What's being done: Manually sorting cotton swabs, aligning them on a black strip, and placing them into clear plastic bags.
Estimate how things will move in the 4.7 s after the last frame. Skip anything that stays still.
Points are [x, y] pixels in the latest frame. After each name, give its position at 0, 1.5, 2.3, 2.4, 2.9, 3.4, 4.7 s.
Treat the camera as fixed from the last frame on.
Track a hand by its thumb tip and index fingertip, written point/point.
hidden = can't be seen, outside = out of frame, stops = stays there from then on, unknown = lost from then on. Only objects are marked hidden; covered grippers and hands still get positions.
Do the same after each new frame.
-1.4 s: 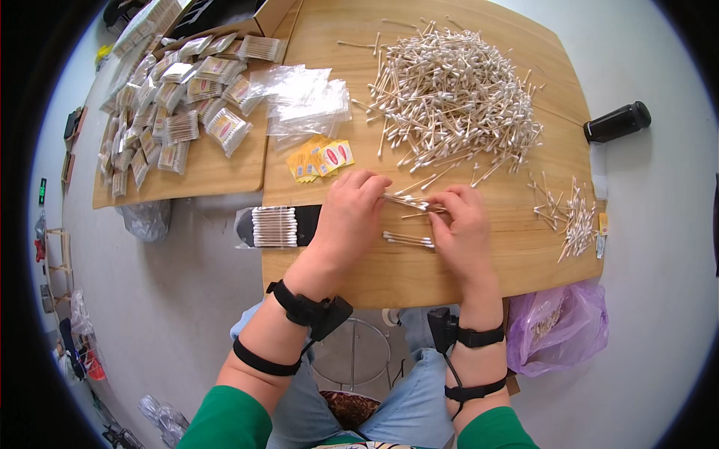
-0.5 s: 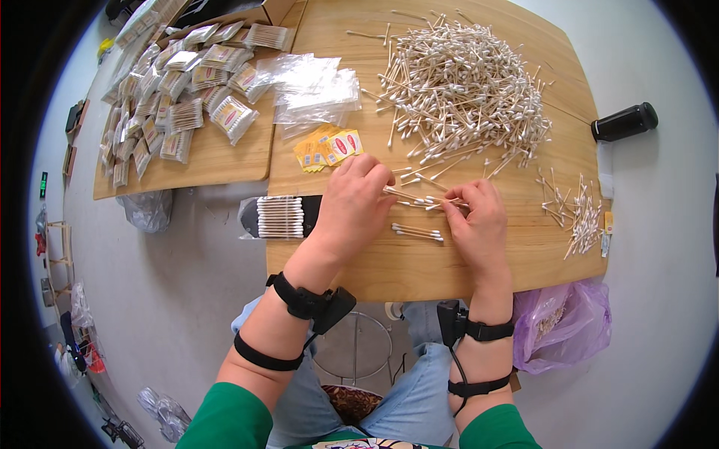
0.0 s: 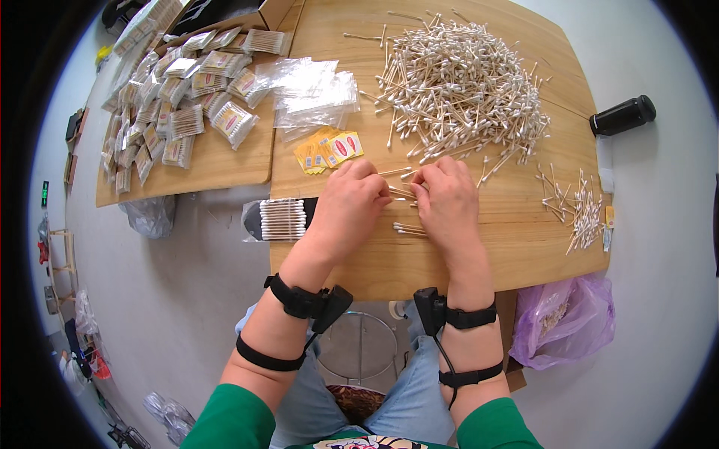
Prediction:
left hand: [384, 201]/[381, 194] [391, 194]/[387, 186] [382, 195]/[378, 189] [383, 195]/[378, 188] [388, 195]/[383, 189] [392, 197]/[387, 193] [400, 204]/[393, 198]
right hand: [417, 186]/[420, 180] [446, 218]/[450, 217] [449, 217]/[454, 212] [454, 214]/[459, 210] [459, 215]/[465, 207] [451, 221]/[457, 210] [464, 220]/[464, 211]

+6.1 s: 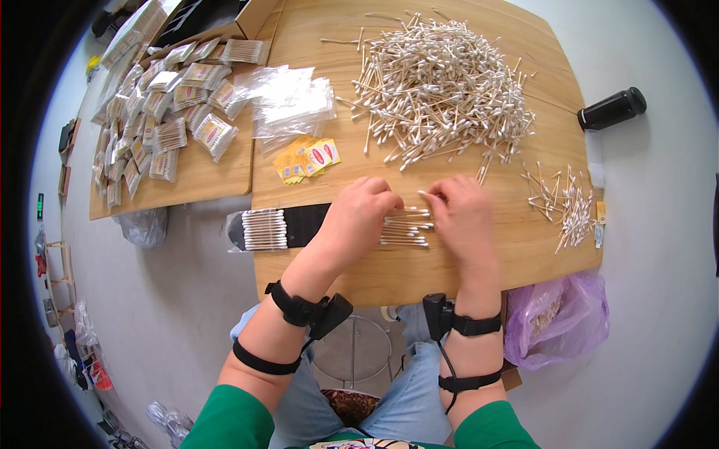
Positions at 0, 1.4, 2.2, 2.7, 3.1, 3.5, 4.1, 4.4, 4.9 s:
left hand: [385, 209]/[394, 208] [394, 196]/[392, 192] [383, 190]/[390, 175] [392, 200]/[397, 184] [398, 202]/[405, 187] [397, 201]/[408, 190] [385, 208]/[395, 176] [408, 249]/[401, 201] [399, 236]/[399, 194]
right hand: [429, 197]/[435, 196] [429, 208]/[435, 207] [440, 214]/[432, 188] [445, 211]/[437, 189] [441, 210]/[433, 192] [449, 200]/[435, 185] [461, 204]/[432, 178] [480, 205]/[453, 183] [436, 229]/[431, 244]

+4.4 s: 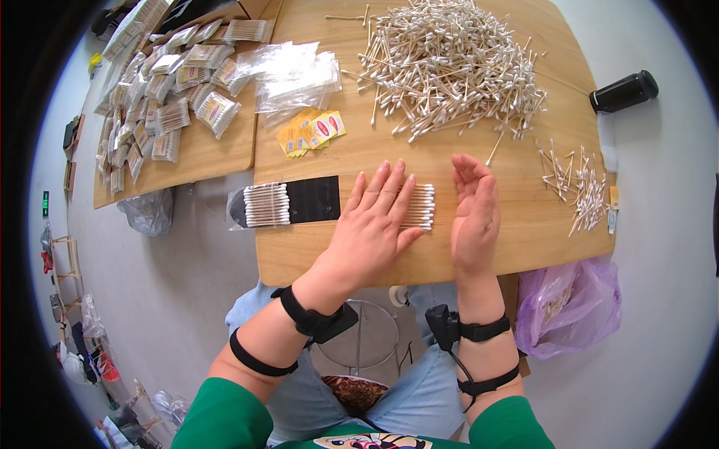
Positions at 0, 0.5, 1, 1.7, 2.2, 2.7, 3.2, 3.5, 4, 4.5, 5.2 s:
first bunch of aligned cotton swabs: [416, 207] [418, 204] [418, 205] [418, 206] [417, 206] [419, 205] [429, 214] [423, 214] [421, 208] [403, 203] [351, 200]
clear plastic bag of cotton swabs: [262, 205] [262, 205] [262, 205] [262, 205] [262, 205] [262, 205] [262, 205] [262, 205] [262, 205] [262, 205] [285, 202]
left hand: [418, 227]/[411, 176] [408, 213]/[409, 169] unknown
right hand: [493, 179]/[465, 157] [448, 204]/[442, 221] [446, 205]/[438, 218] [448, 198]/[442, 208] [450, 194]/[443, 203] [449, 187]/[442, 194] [457, 190]/[449, 193] [442, 191]/[437, 191] [425, 222]/[434, 184] [412, 224]/[425, 180] unknown

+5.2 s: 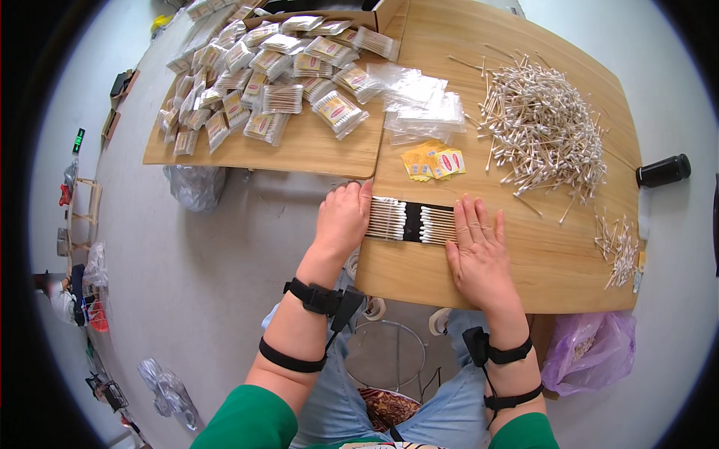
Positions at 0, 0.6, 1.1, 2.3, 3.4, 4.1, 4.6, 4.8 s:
first bunch of aligned cotton swabs: [445, 229] [406, 219] [404, 220] [395, 217] [391, 220] [381, 218] stops
yellow paper label: [451, 162] [451, 162] [451, 162] [450, 162] [405, 216] [391, 219] [378, 218] [377, 216]
left hand: [368, 187]/[357, 197] [372, 185]/[365, 200] [362, 175]/[361, 201] [371, 173]/[362, 196] [394, 200]/[375, 202] [386, 186]/[379, 197] stops

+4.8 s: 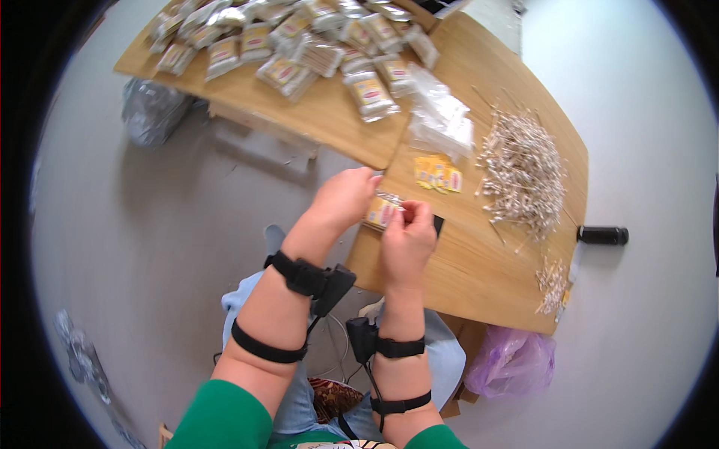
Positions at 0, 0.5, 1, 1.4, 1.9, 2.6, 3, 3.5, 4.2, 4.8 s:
second bunch of aligned cotton swabs: hidden hidden [469, 249] [455, 259] [461, 266] stops
left hand: [377, 178]/[366, 188] [386, 158]/[372, 159] [461, 230]/[468, 218] [455, 223]/[463, 222] [449, 262]/[451, 257] [452, 259]/[452, 255] [451, 256]/[451, 253] [453, 231]/[460, 226] [458, 241]/[461, 236] [454, 237]/[456, 232]
right hand: [397, 210]/[404, 206] [505, 240]/[508, 208] [490, 259]/[498, 241] [466, 266]/[471, 259] [480, 259]/[487, 254] [473, 262]/[478, 260] [480, 255]/[485, 241] [478, 254]/[483, 243] [477, 257]/[485, 250] [476, 261]/[483, 260]

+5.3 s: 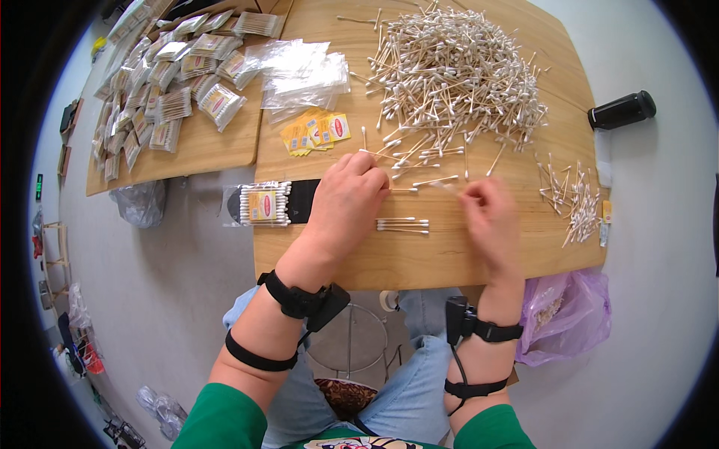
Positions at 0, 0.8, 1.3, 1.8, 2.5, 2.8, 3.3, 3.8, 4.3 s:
left hand: [384, 190]/[380, 184] [368, 175]/[354, 159] [366, 175]/[358, 171] [379, 188]/[372, 183] [380, 180]/[374, 178] [383, 186]/[379, 184] [393, 194]/[386, 190] [401, 198]/[398, 188] [399, 201]/[398, 197]
right hand: [463, 199]/[468, 198] [423, 209]/[424, 206] [433, 191]/[440, 184] [429, 197]/[434, 187] [450, 193]/[447, 185] [479, 191]/[476, 185] [444, 190]/[443, 180] [464, 183]/[459, 168] [469, 182]/[472, 178]

